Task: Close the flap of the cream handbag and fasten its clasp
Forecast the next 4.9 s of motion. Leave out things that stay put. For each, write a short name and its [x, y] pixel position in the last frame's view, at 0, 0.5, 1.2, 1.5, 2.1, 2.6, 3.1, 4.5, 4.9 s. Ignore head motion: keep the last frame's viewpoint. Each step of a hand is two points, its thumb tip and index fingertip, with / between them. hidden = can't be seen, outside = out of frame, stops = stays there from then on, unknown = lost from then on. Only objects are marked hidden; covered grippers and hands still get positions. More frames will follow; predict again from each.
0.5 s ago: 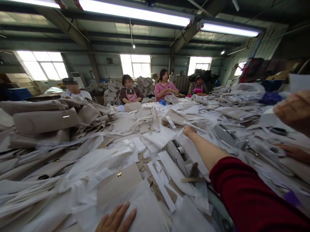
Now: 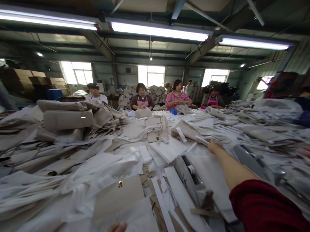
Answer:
cream handbag with gold clasp: [124, 211] [124, 211] [124, 211] [124, 211] [124, 211] outside outside hidden hidden
white foam wrapping sheet: [133, 220] [133, 220] outside outside outside outside outside outside outside

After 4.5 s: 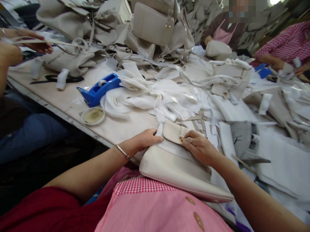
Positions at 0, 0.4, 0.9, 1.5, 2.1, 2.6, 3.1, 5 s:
white foam wrapping sheet: [172, 148] [174, 147] [170, 148] [174, 148] [174, 148] [174, 146] [172, 148] [180, 151]
left hand: [164, 141]/[164, 139] [165, 142]/[164, 140] [163, 143]/[165, 140] [164, 141]/[165, 140] [164, 141]/[165, 139] [164, 140]/[165, 139] [163, 141]/[165, 139] [174, 135]/[172, 139]
right hand: [184, 141]/[186, 151] [185, 138]/[190, 149] [181, 148]/[179, 149] [196, 139]/[186, 141] [189, 146]/[182, 144] [193, 137]/[188, 143] [187, 144]/[182, 147] unknown

